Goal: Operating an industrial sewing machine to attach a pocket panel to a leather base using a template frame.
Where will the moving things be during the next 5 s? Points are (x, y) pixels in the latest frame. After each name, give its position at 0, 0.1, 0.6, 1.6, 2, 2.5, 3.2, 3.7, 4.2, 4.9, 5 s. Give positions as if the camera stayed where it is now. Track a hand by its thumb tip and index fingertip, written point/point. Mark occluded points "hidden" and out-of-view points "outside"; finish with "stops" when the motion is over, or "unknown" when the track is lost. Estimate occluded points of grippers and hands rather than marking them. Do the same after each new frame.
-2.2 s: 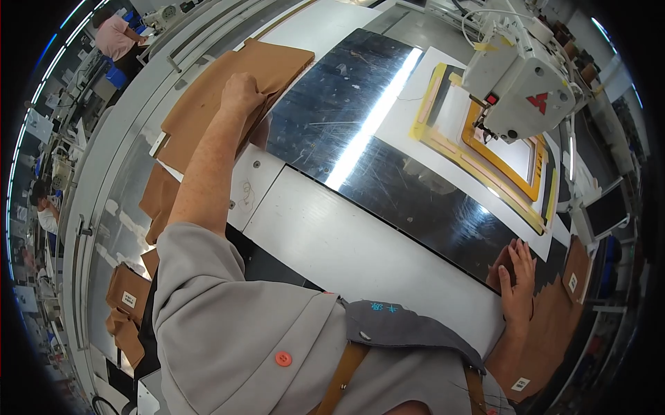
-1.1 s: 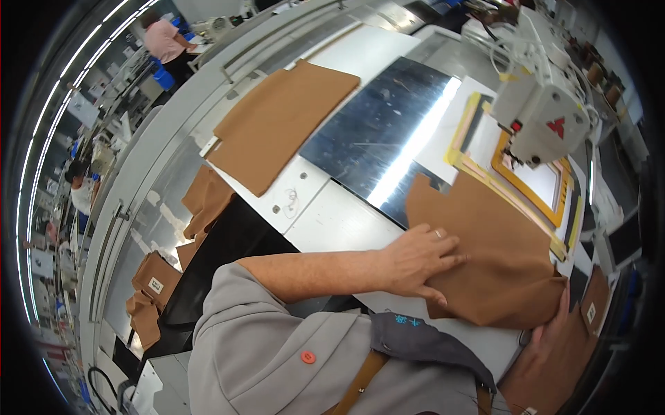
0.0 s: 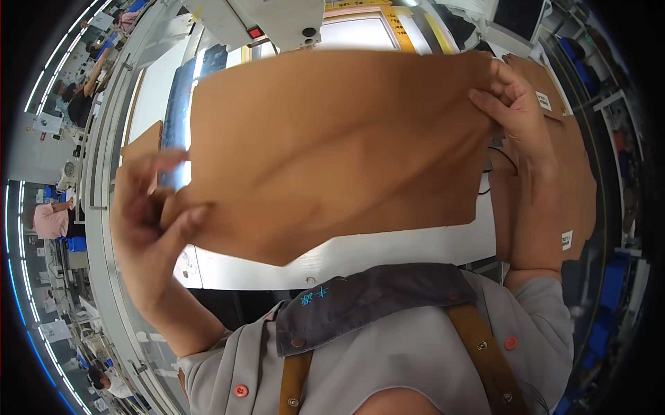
large brown leather base panel: (332, 150) (356, 167) (367, 158) (369, 133) (367, 133) (368, 134) (358, 129) (358, 131) (355, 131) stops
left hand: (211, 206)/(184, 170) (251, 156)/(237, 126) (280, 117)/(272, 123) (273, 91)/(263, 95) (266, 93)/(259, 95) (271, 106)/(270, 95) (260, 73)/(256, 76) (264, 77)/(261, 77) (265, 64)/(261, 57) (267, 69)/(268, 63) (266, 69)/(267, 65)
right hand: (464, 92)/(459, 82) (448, 84)/(446, 78) (429, 81)/(441, 88) (416, 47)/(421, 51) (414, 51)/(422, 55) (412, 51)/(419, 54) (412, 44)/(417, 47) (409, 46)/(409, 42) (405, 46)/(407, 43) (338, 57)/(347, 50) (341, 57)/(350, 50)

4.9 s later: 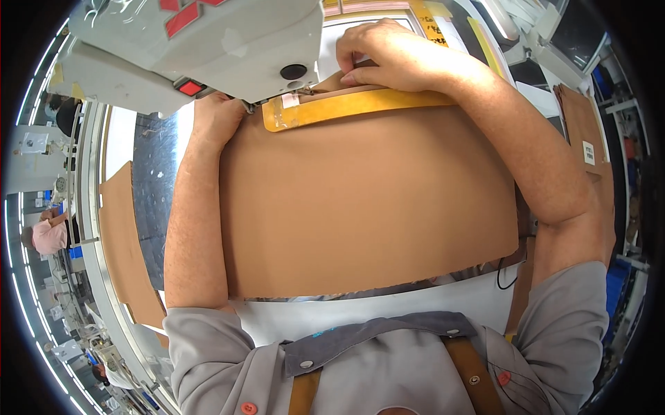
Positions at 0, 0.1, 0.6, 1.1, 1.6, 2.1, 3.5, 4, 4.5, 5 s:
large brown leather base panel: (366, 185) (364, 183) (358, 156) (369, 124) (383, 125) (375, 81) (340, 79) stops
left hand: (246, 93)/(248, 83) (245, 94)/(246, 85) (249, 62)/(244, 56) (222, 86)/(214, 75) (259, 141)/(245, 110) (252, 114)/(251, 95) (288, 182)/(254, 135) (269, 171)/(232, 129) (255, 169)/(236, 144) (289, 190)/(249, 132)
right hand: (346, 80)/(359, 67) (350, 79)/(363, 68) (357, 44)/(367, 27) (460, 22)/(463, 17) (452, 57)/(472, 59) (454, 27)/(461, 29) (502, 126)/(498, 83) (501, 126)/(498, 83) (502, 126)/(498, 84) (499, 135)/(492, 91)

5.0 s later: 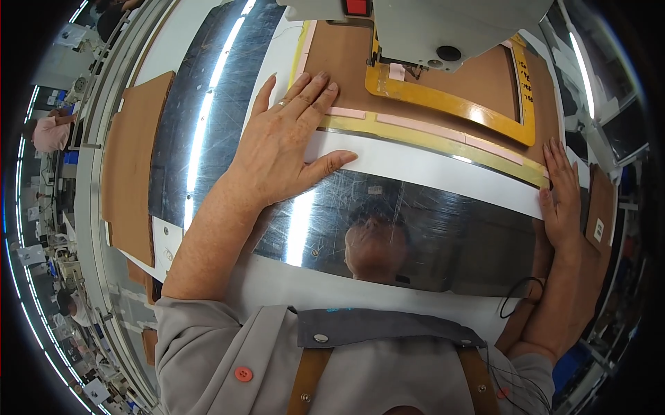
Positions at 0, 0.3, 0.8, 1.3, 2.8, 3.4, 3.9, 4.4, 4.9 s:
large brown leather base panel: (439, 79) (440, 79) (466, 79) (459, 71) (455, 77) (460, 79) (444, 75) stops
brown pocket panel with white label: (600, 210) (600, 210) (600, 210) (600, 210) (600, 210) (600, 210) (600, 210) (597, 196) (595, 200)
left hand: (352, 158)/(330, 86) (351, 156)/(332, 86) (339, 155)/(331, 93) (325, 141)/(320, 91) (308, 116)/(308, 108) (297, 112)/(297, 109) (283, 93)/(269, 114) (298, 98)/(289, 94) (304, 102)/(298, 88)
right hand: (540, 185)/(545, 146) (540, 188)/(548, 149) (535, 196)/(545, 169) (531, 194)/(547, 165) (541, 198)/(550, 170) (537, 198)/(546, 172) (582, 183)/(587, 181) (582, 227)/(593, 214) (582, 231)/(591, 221)

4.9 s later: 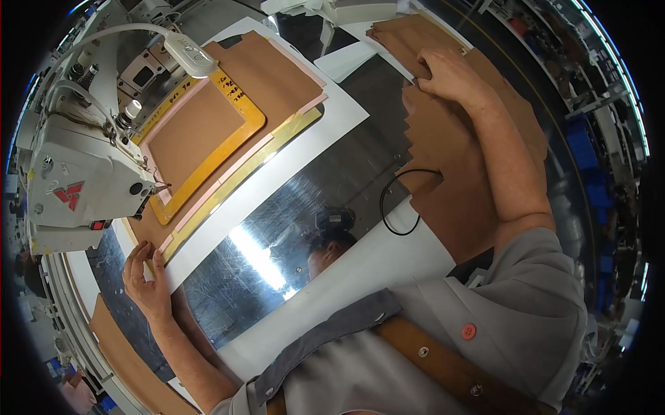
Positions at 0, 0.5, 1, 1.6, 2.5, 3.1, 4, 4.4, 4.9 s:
large brown leather base panel: (208, 133) (207, 132) (153, 226) stops
brown pocket panel with white label: (410, 44) (422, 37) (320, 172) (313, 208) (263, 145) (217, 120) (231, 102) (233, 116) (234, 156)
left hand: (156, 251)/(148, 247) (155, 248)/(149, 243) (242, 241)/(230, 213) (247, 239)/(255, 242) (228, 221)/(209, 205) (216, 216)/(193, 195) (209, 184)/(187, 172) (208, 158)/(209, 172) (209, 243)/(228, 241)
right hand: (423, 77)/(423, 61) (434, 47)/(437, 46) (312, 247)/(303, 224) (248, 206)/(255, 198) (195, 138)/(202, 124) (160, 131)/(161, 119) (159, 99)/(166, 95) (161, 90)/(170, 96) (174, 149)/(182, 138)

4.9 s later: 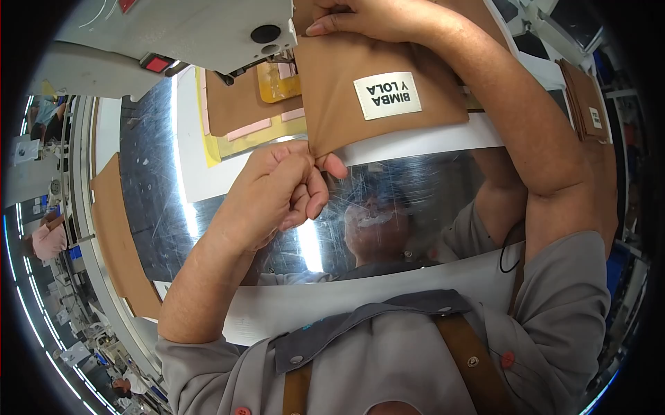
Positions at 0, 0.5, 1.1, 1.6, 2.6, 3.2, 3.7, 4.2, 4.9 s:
brown pocket panel with white label: (376, 78) (379, 75) (367, 34) (357, 31) (350, 35) (349, 34) (349, 34) (341, 47) (354, 38)
left hand: (309, 161)/(336, 171) (329, 149)/(320, 133) (367, 170)/(361, 100) (327, 121)/(301, 75) (325, 114)/(298, 71) (320, 118)/(294, 72) (326, 120)/(293, 72) (323, 116)/(293, 73) (332, 115)/(299, 74)
right hand: (316, 27)/(328, 22) (318, 28)/(330, 21) outside (299, 2)/outside (293, 5)/outside (298, 2)/(294, 2) (295, 5)/(283, 2) (299, 19)/(292, 7) (289, 46)/(287, 8)

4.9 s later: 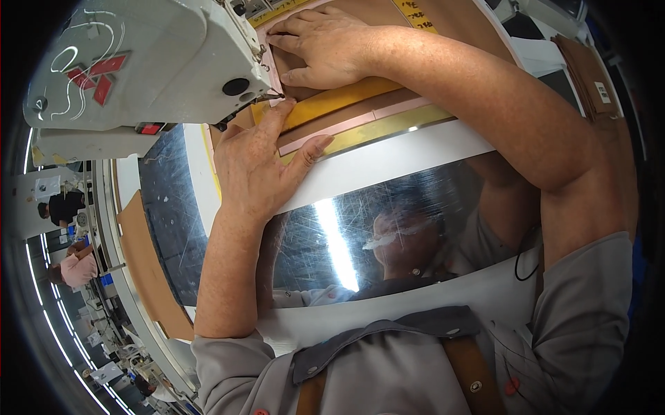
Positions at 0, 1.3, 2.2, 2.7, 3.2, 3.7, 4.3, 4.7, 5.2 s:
brown pocket panel with white label: (341, 57) (340, 50) (340, 48) (340, 45) (344, 44) (345, 59) (353, 81) (357, 97) (367, 117)
left hand: (329, 142)/(291, 105) (364, 150)/(309, 97) (354, 146)/(296, 105) (359, 143)/(300, 101) (365, 146)/(305, 104) (371, 175)/(313, 121) (375, 204)/(326, 140) (374, 222)/(330, 156) (374, 245)/(338, 180)

